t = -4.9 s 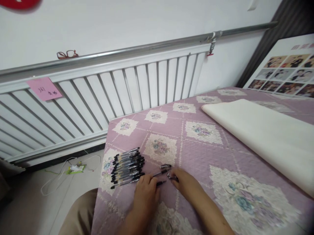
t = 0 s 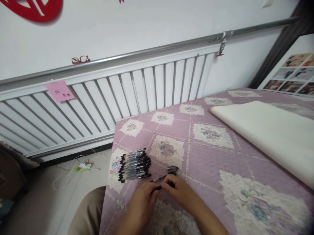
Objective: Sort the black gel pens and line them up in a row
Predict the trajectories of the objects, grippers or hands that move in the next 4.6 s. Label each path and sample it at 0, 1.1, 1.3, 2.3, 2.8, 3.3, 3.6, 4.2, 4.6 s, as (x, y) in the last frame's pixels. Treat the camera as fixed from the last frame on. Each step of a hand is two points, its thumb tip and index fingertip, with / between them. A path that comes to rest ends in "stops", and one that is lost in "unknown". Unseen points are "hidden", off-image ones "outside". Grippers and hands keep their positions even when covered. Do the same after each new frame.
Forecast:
black gel pen: (152, 190) (155, 191) (153, 195) (160, 193) stops
clear and black pen cap: (171, 185) (175, 187) (180, 186) (181, 188) (184, 186) (172, 182) (168, 180) stops
left hand: (156, 192)/(160, 190) (158, 194)/(164, 189) (159, 195)/(163, 193) (165, 194)/(167, 194) (164, 193)/(167, 192) (164, 194)/(167, 191) (158, 193)/(161, 189) (138, 180)/(140, 178) (138, 180)/(140, 179)
right hand: (163, 184)/(164, 189) (171, 188)/(169, 189) (179, 188)/(175, 186) (179, 190)/(175, 191) (183, 188)/(178, 186) (175, 184)/(166, 181) (172, 181)/(164, 177) (174, 173)/(169, 172) (183, 166)/(180, 164)

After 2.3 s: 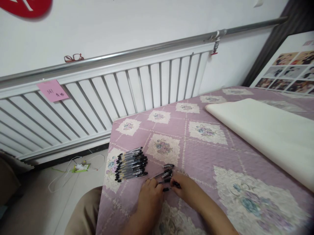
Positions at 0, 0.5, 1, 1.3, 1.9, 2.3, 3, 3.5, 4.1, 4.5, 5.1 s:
black gel pen: (132, 177) (132, 177) (132, 177) (132, 177) (132, 176) (134, 178) (147, 185) (152, 186) (156, 191) stops
clear and black pen cap: (176, 185) (179, 183) (167, 179) (164, 178) (165, 178) (165, 178) hidden hidden hidden hidden hidden
left hand: (161, 191)/(163, 191) (160, 190)/(163, 189) (160, 192)/(164, 189) (154, 191)/(157, 187) (135, 179)/(136, 176) (135, 179)/(137, 178) (150, 187)/(153, 185) (154, 187)/(157, 185) (153, 191)/(156, 192) (157, 194)/(160, 193) (155, 193)/(156, 194)
right hand: (175, 187)/(171, 188) (179, 185)/(173, 183) (171, 182)/(162, 179) (168, 179)/(161, 175) (169, 171)/(165, 170) (178, 164)/(176, 162) (160, 180)/(158, 181) (156, 184)/(156, 182) (158, 189)/(158, 198) (162, 192)/(158, 195) (160, 189)/(160, 200)

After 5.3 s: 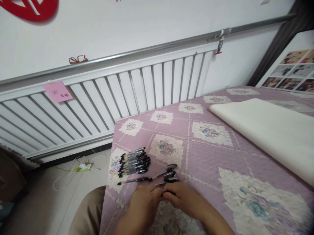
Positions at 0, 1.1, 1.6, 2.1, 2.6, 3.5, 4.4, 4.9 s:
black gel pen: (162, 194) (154, 184) (155, 188) (154, 185) (153, 188) (147, 180) (147, 208) (144, 206)
left hand: (161, 195)/(164, 193) (152, 177)/(153, 176) (151, 179)/(153, 175) (150, 174)/(149, 175) (148, 171)/(148, 173) (142, 171)/(137, 162) (139, 212)/(142, 210) (141, 208)/(146, 211)
right hand: (165, 194)/(160, 200) (157, 189)/(152, 191) (156, 187)/(154, 199) (154, 189)/(151, 186) (152, 184)/(150, 202) (152, 188)/(150, 195) unknown

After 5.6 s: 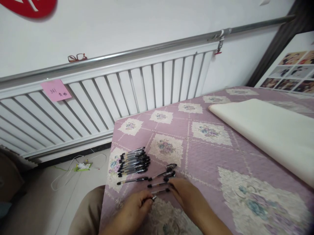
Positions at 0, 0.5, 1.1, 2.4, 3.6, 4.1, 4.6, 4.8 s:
black gel pen: (145, 202) (152, 200) (155, 199) (162, 201) (164, 198) (159, 198) (161, 200) (162, 196)
clear and black pen cap: hidden hidden (175, 195) (180, 197) (185, 194) (186, 195) (183, 191) (179, 190)
left hand: (151, 202)/(156, 205) (157, 202)/(163, 198) (160, 200)/(165, 197) (166, 202)/(170, 200) (171, 199)/(174, 201) (171, 195)/(172, 197) (165, 201)/(169, 199) (167, 196)/(171, 195)
right hand: (170, 189)/(167, 188) (161, 193)/(163, 199) (166, 196)/(165, 196) (174, 198)/(171, 198) (182, 196)/(177, 196) (184, 195)/(178, 193) (182, 192)/(174, 189) (180, 192)/(172, 187)

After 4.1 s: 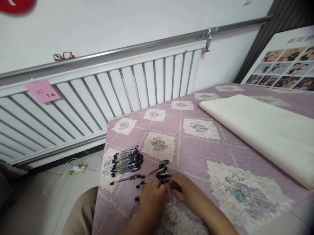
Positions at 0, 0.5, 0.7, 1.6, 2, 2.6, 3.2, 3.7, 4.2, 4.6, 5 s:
black gel pen: (151, 194) (153, 196) (154, 191) (156, 188) stops
black gel pen: (127, 180) (127, 180) (127, 180) (127, 181) (141, 187) (151, 193) (142, 193) (155, 203) (159, 196) stops
clear and black pen cap: (177, 188) (174, 185) (170, 184) hidden hidden hidden hidden hidden hidden hidden hidden
left hand: (163, 190)/(165, 192) (158, 196)/(161, 194) (160, 191)/(163, 190) (128, 181)/(131, 175) (145, 190)/(151, 185) (148, 195)/(151, 196) (143, 195)/(149, 191) (155, 208)/(163, 203) (162, 199)/(169, 195) (162, 198)/(168, 193) (162, 200)/(167, 193)
right hand: (175, 189)/(170, 187) (173, 186)/(166, 183) (171, 186)/(164, 182) (166, 176)/(163, 177) (153, 188)/(150, 182) (155, 195)/(153, 194) (167, 187)/(162, 186) (175, 197)/(170, 192) (177, 186)/(172, 186) (179, 187)/(173, 184) (181, 188)/(176, 185)

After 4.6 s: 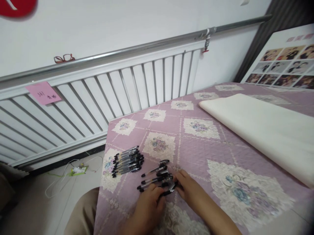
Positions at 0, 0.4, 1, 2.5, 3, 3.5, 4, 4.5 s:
right hand: (179, 187)/(174, 184) (181, 188)/(176, 185) (176, 184)/(175, 187) (172, 197)/(171, 195) (172, 197)/(171, 196) (172, 196)/(171, 196) (172, 194)/(173, 197) (179, 193)/(176, 193)

